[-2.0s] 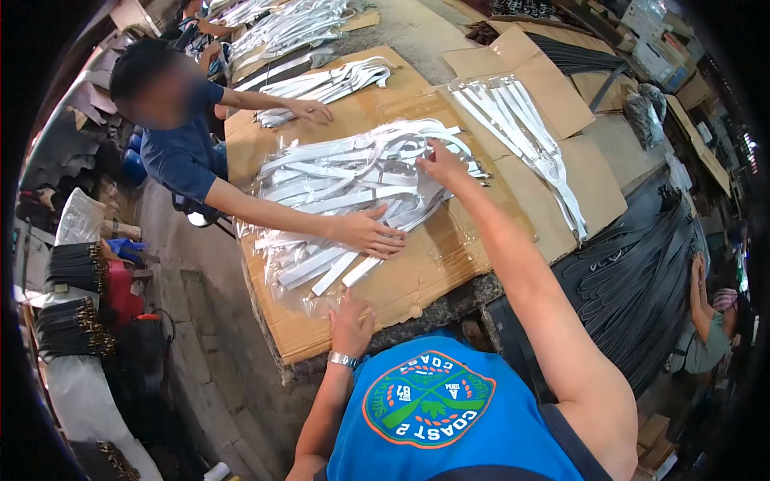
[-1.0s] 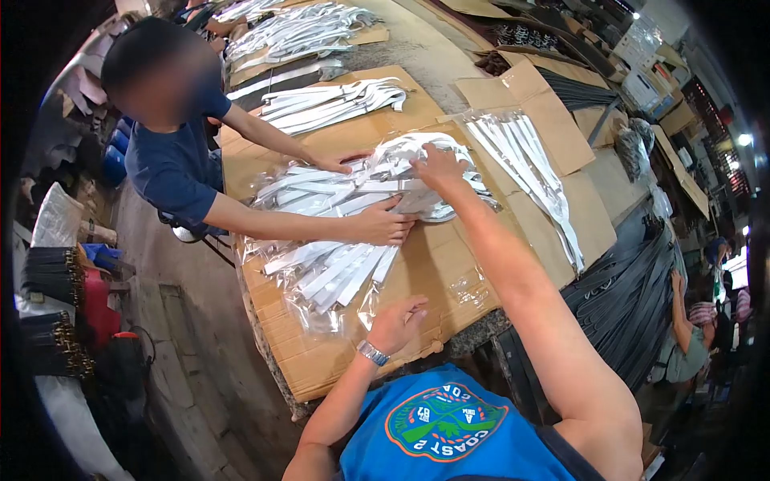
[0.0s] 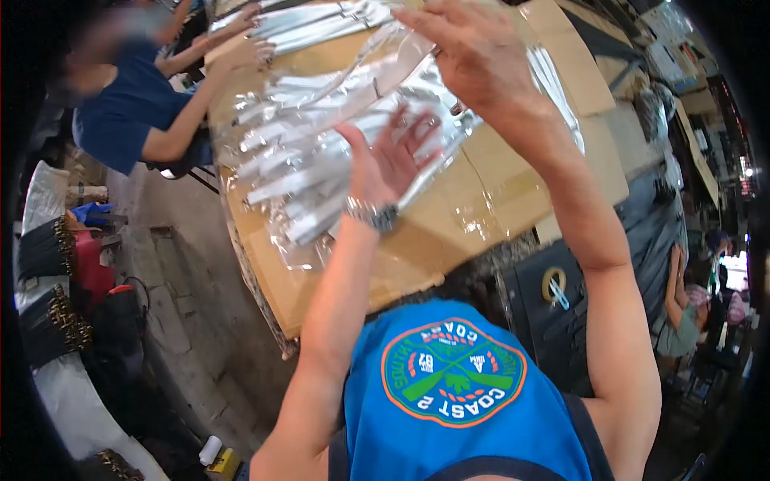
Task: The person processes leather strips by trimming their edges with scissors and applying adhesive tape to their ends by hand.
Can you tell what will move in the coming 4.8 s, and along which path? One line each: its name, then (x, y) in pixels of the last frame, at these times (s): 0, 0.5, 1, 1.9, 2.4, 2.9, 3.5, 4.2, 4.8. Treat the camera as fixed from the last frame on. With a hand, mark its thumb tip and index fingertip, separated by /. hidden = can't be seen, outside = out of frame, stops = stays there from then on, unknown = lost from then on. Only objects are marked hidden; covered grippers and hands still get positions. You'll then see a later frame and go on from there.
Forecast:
white Y-shaped suspender strap in clear plastic sleeve: (379, 75) (510, 192) (482, 228) (456, 229) (454, 242) (485, 236) (498, 236) (503, 248) (499, 245)
left hand: (332, 125)/(415, 107) (349, 165)/(386, 134) (353, 251)/(361, 231) (347, 304)/(340, 312) (438, 267)/(433, 261) (495, 203)/(492, 194) (506, 209)/(504, 206) (517, 222)/(518, 209) (512, 214)/(511, 199)
right hand: (445, 40)/(397, 12) (619, 218)/(608, 188) (563, 198)/(552, 182) (543, 202)/(539, 191) (533, 215)/(534, 202) (523, 209)/(515, 213) (524, 210)/(519, 210) (523, 226)/(518, 226) (518, 240)/(518, 234)

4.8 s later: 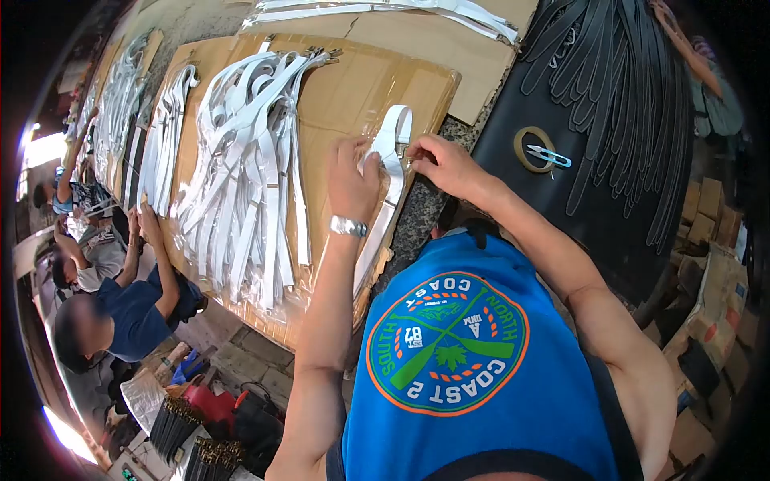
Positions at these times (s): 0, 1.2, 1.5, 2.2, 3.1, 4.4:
white Y-shaped suspender strap in clear plastic sleeve: (392, 192) (355, 184) (356, 186) (359, 185) (399, 199) (401, 204)
left hand: (375, 152)/(359, 141) (392, 178)/(381, 167) (393, 186)/(383, 174) (399, 189)/(388, 180) (381, 169)/(377, 156) (385, 167)/(381, 159)
right hand: (415, 163)/(414, 155) (399, 181)/(404, 175) (413, 152)/(418, 146) (395, 170)/(405, 172) (395, 157)/(402, 165) (418, 184)/(417, 173)

